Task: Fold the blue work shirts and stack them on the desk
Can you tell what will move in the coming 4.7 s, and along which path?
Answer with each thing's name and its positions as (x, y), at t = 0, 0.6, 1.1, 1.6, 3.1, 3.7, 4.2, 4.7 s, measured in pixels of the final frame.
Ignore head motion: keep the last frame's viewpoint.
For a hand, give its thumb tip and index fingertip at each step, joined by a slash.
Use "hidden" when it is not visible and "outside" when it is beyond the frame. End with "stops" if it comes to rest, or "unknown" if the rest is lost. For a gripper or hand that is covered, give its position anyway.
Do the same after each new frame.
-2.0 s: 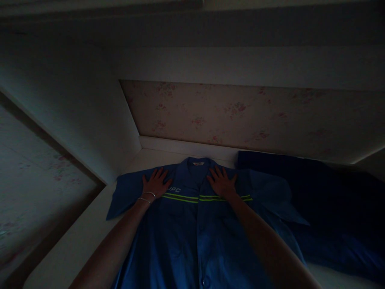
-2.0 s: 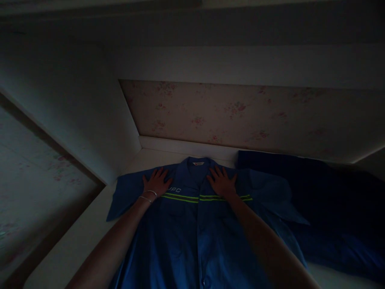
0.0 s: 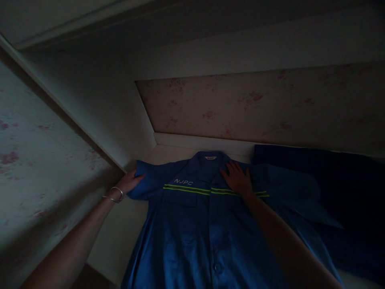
blue work shirt with thin green stripes: (211, 225) (212, 226) (217, 237) (219, 240) (216, 266) (219, 265) (215, 274) (209, 286)
left hand: (147, 175)/(146, 175) (188, 185)/(185, 175) (187, 184)/(185, 175) (187, 184)/(185, 175) (132, 260)/(131, 249) outside unknown
right hand: (222, 170)/(226, 163) (223, 170)/(227, 163) (278, 161)/(278, 159) (297, 183)/(297, 181) unknown

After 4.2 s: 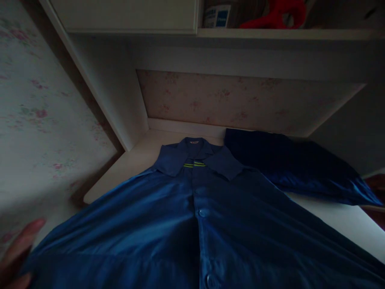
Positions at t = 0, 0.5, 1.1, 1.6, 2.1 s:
blue work shirt with thin green stripes: (197, 200) (194, 199) (190, 182) (191, 181) (172, 185)

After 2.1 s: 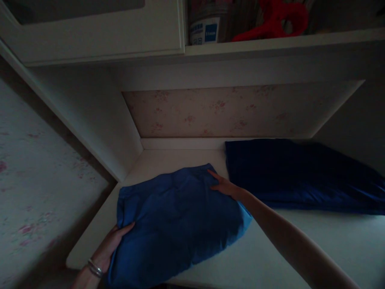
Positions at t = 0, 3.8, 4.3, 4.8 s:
blue work shirt with thin green stripes: (177, 221) (249, 151) (203, 169) (215, 228)
left hand: (139, 224)/(138, 218) (202, 127)/(201, 127) unknown
right hand: (210, 189)/(209, 172) (296, 166)/(301, 162) (241, 143)/(238, 142) (282, 212)/(280, 210)

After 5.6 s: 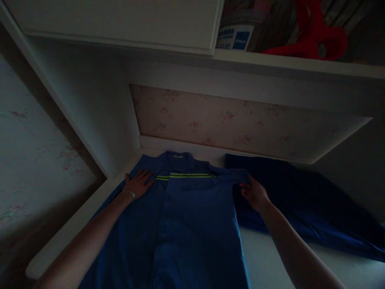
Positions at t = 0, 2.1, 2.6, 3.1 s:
blue work shirt with thin green stripes: (171, 225) (155, 195) stops
navy work shirt with reflective stripe: (301, 199) (297, 202) (285, 205) (308, 242)
left hand: (153, 181)/(153, 173) (185, 213)/(188, 204) (243, 237)/(243, 218) outside
right hand: (247, 178)/(245, 181) (230, 160)/(231, 159) (299, 252)/(292, 254) outside/(323, 280)

